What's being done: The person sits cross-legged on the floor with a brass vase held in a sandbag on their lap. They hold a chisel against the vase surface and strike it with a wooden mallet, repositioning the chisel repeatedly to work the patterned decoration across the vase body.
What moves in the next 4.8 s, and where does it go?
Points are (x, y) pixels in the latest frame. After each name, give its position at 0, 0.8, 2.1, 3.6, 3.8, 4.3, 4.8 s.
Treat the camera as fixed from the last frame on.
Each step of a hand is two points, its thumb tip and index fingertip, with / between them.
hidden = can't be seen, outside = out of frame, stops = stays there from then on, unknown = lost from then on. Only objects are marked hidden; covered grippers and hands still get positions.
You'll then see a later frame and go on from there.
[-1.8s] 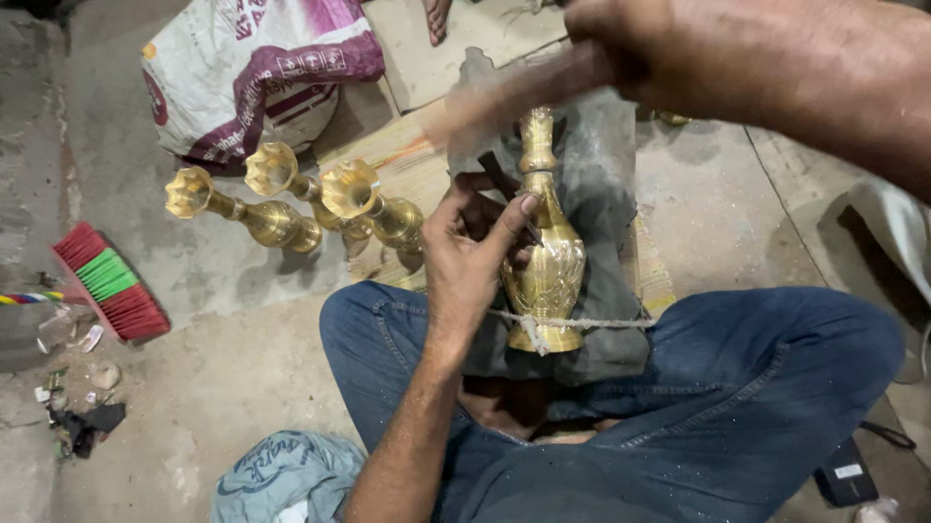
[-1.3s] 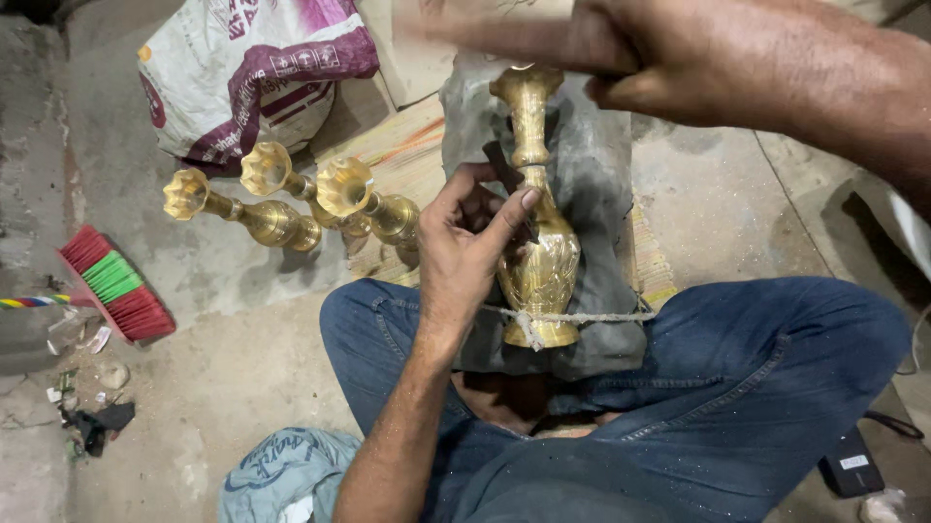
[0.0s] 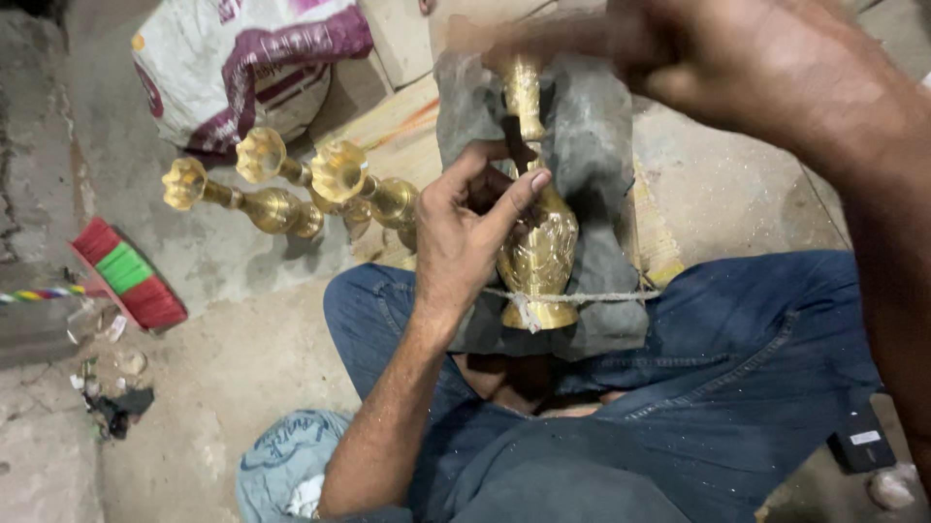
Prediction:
wooden mallet: (560, 39) (570, 83) (570, 111) (583, 156) (581, 158) (584, 161) (679, 153)
dark metal chisel: (522, 163) (517, 162) (526, 183) (529, 211) (532, 214) (540, 221) (464, 161)
left hand: (539, 177)/(523, 157) (537, 182)/(522, 162) (541, 200)/(527, 185) (545, 225)/(523, 208) (547, 229)/(527, 198) (555, 237)/(535, 211) (486, 170)/(479, 140)
right hand: (632, 86)/(645, 42) (656, 90)/(659, 55) (647, 105)/(659, 60) (662, 164)/(676, 96) (675, 153)/(692, 109) (689, 161)/(690, 102) (694, 196)/(731, 174)

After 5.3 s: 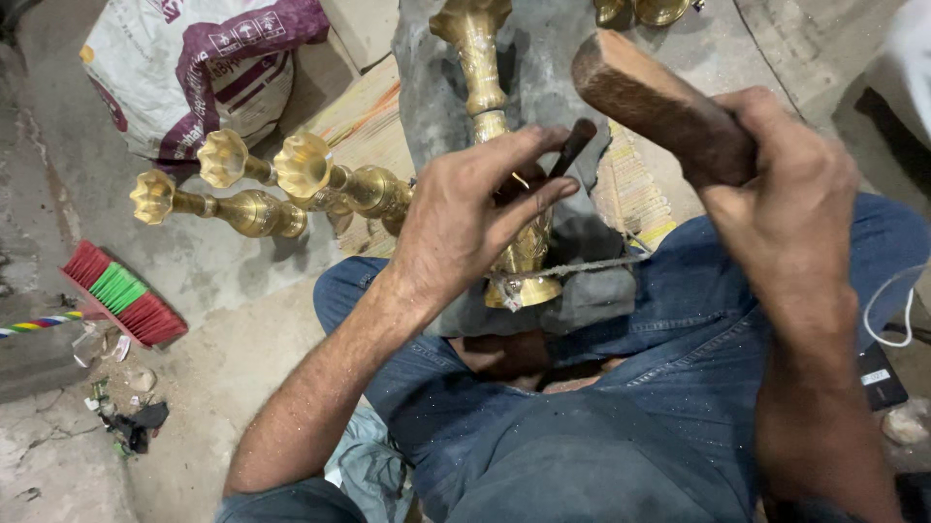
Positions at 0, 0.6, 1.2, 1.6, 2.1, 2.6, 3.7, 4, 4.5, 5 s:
wooden mallet: (672, 110) (768, 70) (675, 128) (666, 132) (681, 139) (739, 147) (700, 178) (800, 182) (806, 206) (743, 269)
dark metal chisel: (566, 155) (562, 150) (563, 170) (563, 171) (566, 174) (574, 174) (578, 201) (580, 213) (584, 231) (590, 256)
left hand: (569, 195)/(569, 139) (569, 186)/(563, 136) (568, 199)/(568, 142) (571, 200)/(565, 151) (577, 202)/(570, 147) (571, 213)/(568, 161) (565, 239)/(581, 188) (567, 246)/(586, 195) (564, 254)/(589, 213) (557, 272)/(593, 236)
right hand: (695, 156)/(717, 118) (706, 133)/(743, 111) (715, 152)/(731, 120) (695, 164)/(723, 143) (710, 154)/(731, 144) (686, 167)/(719, 151) (711, 188)/(744, 179) (708, 178)/(737, 185) (721, 199)/(739, 199) (719, 195)/(743, 203)

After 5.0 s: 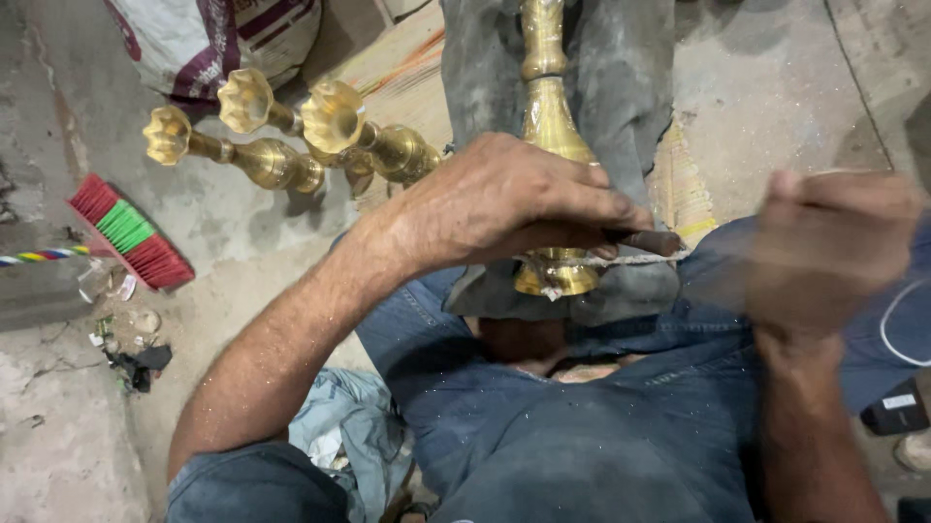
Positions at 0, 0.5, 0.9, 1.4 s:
wooden mallet: (793, 269) (740, 268) (878, 276) (576, 122)
dark metal chisel: (634, 238) (627, 255) (632, 253) (455, 50)
left hand: (595, 252)/(640, 217) (588, 256)/(638, 241) (589, 250)/(638, 229) (484, 63)/(479, 37)
right hand: (781, 187)/(806, 198) (799, 192)/(821, 208) (768, 189)/(802, 200) (557, 214)/(614, 113)

